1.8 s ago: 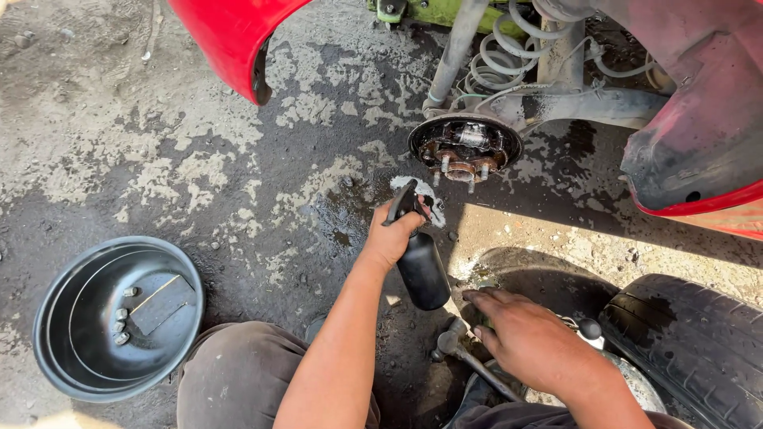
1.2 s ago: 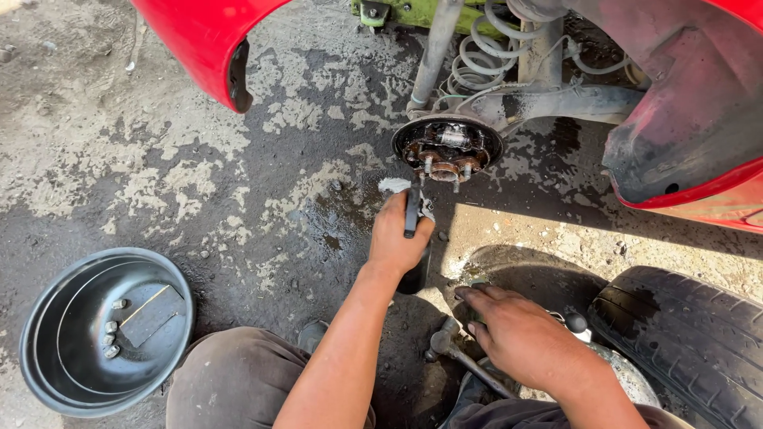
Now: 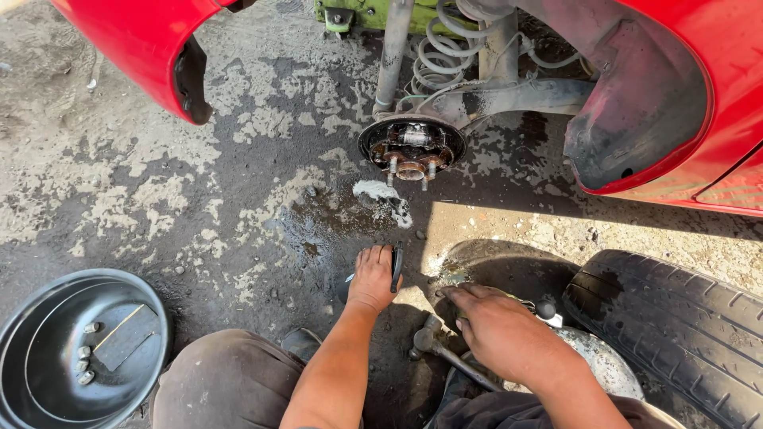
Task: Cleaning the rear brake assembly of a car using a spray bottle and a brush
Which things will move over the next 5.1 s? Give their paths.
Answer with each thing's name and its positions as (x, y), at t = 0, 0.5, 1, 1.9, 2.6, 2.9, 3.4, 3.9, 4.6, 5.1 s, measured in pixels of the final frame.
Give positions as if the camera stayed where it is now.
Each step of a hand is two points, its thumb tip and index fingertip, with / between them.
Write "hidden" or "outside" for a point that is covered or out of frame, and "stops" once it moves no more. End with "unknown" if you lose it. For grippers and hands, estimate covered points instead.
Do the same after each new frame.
black trigger spray bottle: (372, 279) (401, 265) (438, 242) (442, 248) (421, 252) (422, 256) (388, 275) (379, 278) (388, 267) (398, 234)
left hand: (395, 272)/(387, 248) (422, 260)/(415, 234) (451, 232)/(443, 222) (456, 243)/(447, 225) (432, 243)/(422, 226) (430, 248)/(423, 234) (411, 269)/(394, 246) (398, 271)/(386, 254) (407, 255)/(396, 234) (414, 197)/(407, 194)
right hand: (471, 326)/(458, 295) (474, 320)/(461, 289) (485, 317)/(469, 287) (491, 317)/(473, 288) (485, 319)/(470, 290) (487, 319)/(468, 290) (479, 321)/(461, 288) (476, 320)/(457, 286) stops

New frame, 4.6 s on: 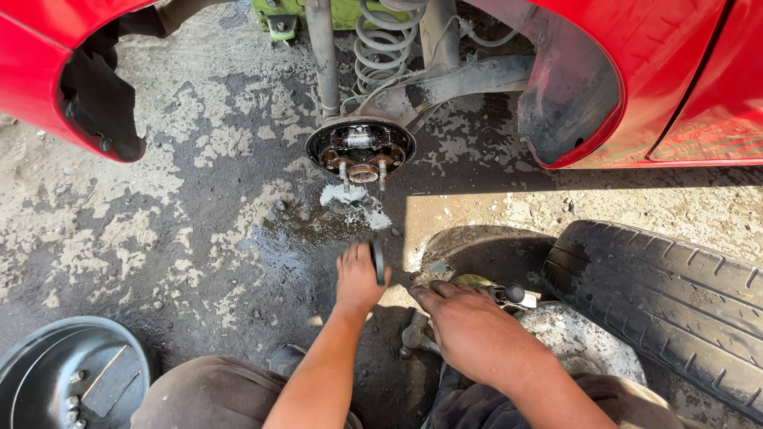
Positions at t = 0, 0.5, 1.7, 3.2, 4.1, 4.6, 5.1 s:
black trigger spray bottle: (365, 276) (360, 245) (319, 250) (343, 246) (351, 251) (358, 253) (357, 258)
left hand: (382, 262)/(368, 242) (370, 205)/(363, 204) (316, 201)/(320, 196) (357, 201)/(353, 200) (371, 217)/(361, 214) (373, 229)/(365, 215) (372, 225)/(368, 223)

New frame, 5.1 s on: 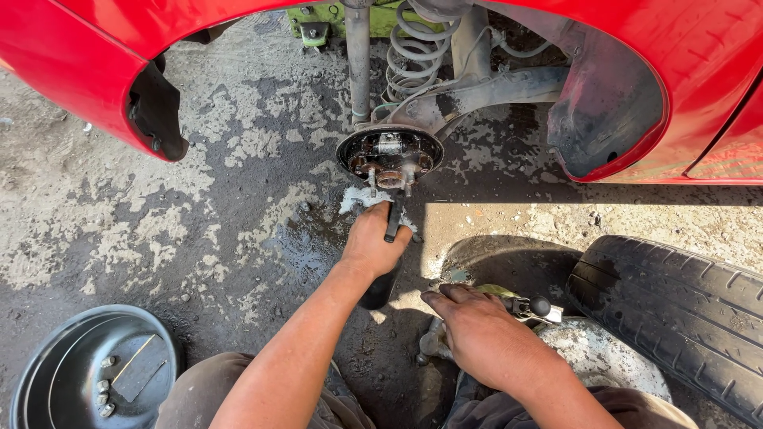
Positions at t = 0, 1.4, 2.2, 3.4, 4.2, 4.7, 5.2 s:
black trigger spray bottle: (380, 260) (353, 264) (323, 277) (428, 240) (424, 237) (416, 243) (409, 250)
left hand: (397, 228)/(393, 227) (355, 230)/(357, 221) (356, 264)/(356, 249) (439, 225)/(427, 214) (426, 211)/(412, 204) (428, 231)/(412, 218) (421, 238)/(409, 228)
right hand: (458, 332)/(432, 298) (440, 340)/(415, 302) (436, 337)/(416, 309) (466, 322)/(440, 285) (464, 322)/(434, 285) stops

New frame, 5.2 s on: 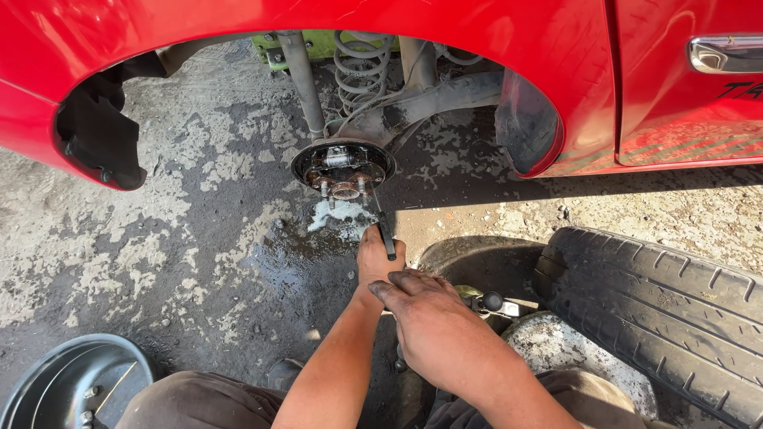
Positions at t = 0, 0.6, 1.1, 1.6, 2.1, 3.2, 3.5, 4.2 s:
black trigger spray bottle: (384, 256) (354, 279) (353, 280) (324, 277) (331, 284) (350, 264) (358, 259) (335, 254)
left hand: (394, 244)/(382, 235) (364, 271)/(350, 252) (363, 273)/(353, 256) (307, 246)/(311, 231) (321, 249)/(326, 239) (353, 220)/(349, 223) (358, 217)/(348, 219) (328, 216)/(328, 216)
right hand: (407, 323)/(380, 291) (403, 328)/(377, 295) (403, 331)/(377, 299) (394, 332)/(367, 300) stops

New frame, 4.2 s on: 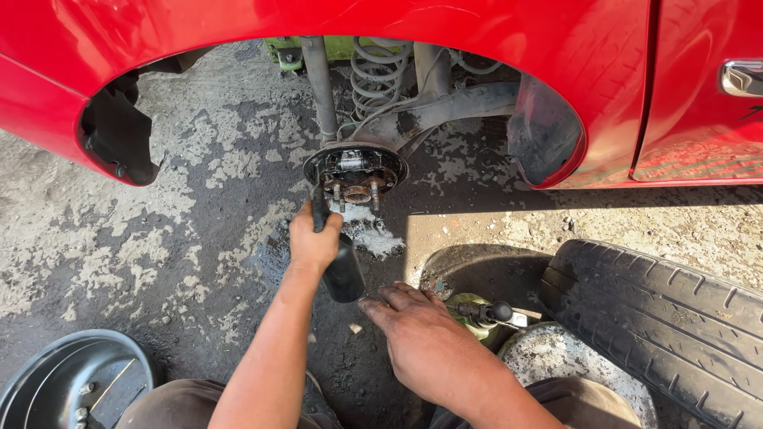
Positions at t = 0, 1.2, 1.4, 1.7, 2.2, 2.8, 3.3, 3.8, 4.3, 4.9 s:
black trigger spray bottle: (339, 256) (330, 271) (344, 272) (370, 277) (398, 252) (344, 273) (279, 292) (302, 290) (307, 287) (300, 284)
left hand: (334, 218)/(333, 217) (356, 258)/(347, 247) (365, 260)/(355, 249) (385, 269)/(374, 253) (407, 240)/(398, 231) (350, 240)/(349, 239) (297, 276)/(291, 263) (317, 286)/(315, 265) (323, 284)/(318, 261) (323, 273)/(313, 257)
right hand: (398, 339)/(370, 307) (395, 344)/(368, 314) (396, 346)/(368, 315) (399, 345)/(370, 316) (401, 343)/(371, 312) (395, 345)/(364, 315) (397, 356)/(382, 322) (405, 384)/(401, 344) (410, 380)/(405, 342) (412, 364)/(408, 329)

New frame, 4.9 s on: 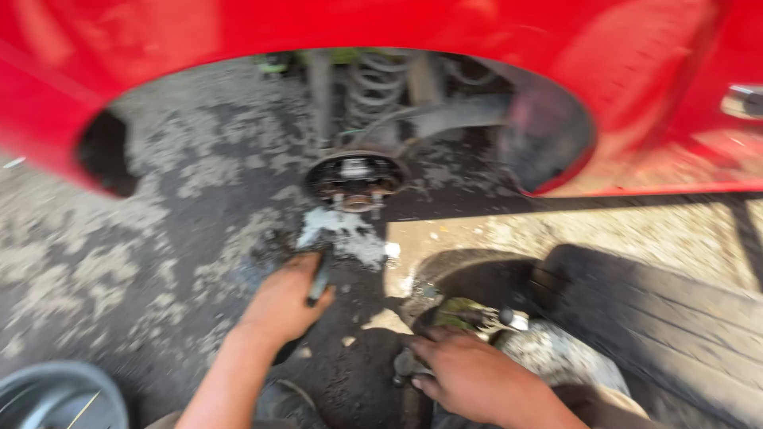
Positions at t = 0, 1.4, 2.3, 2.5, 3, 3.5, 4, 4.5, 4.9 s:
black trigger spray bottle: (303, 306) (254, 292) (344, 290) (359, 271) (370, 297) (234, 316) (252, 329) (255, 321) (258, 328)
green pump sprayer: (467, 318) (467, 318) (467, 318) (467, 318) (467, 318) (470, 329) (468, 334) (415, 300) (414, 291)
left hand: (327, 293)/(314, 277) (272, 302)/(260, 264) (355, 283)/(352, 269) (374, 244)/(369, 241) (380, 265)/(377, 267) (243, 280)/(212, 252) (266, 287)/(251, 262) (275, 282)/(251, 248) (276, 288)/(251, 254)
right hand: (425, 385)/(418, 348) (555, 253)/(620, 213) (445, 359)/(439, 310) (452, 359)/(453, 315) (457, 353)/(452, 308) (517, 342)/(517, 312) (484, 341)/(493, 325) (461, 259)/(453, 275) (445, 265)/(442, 270)

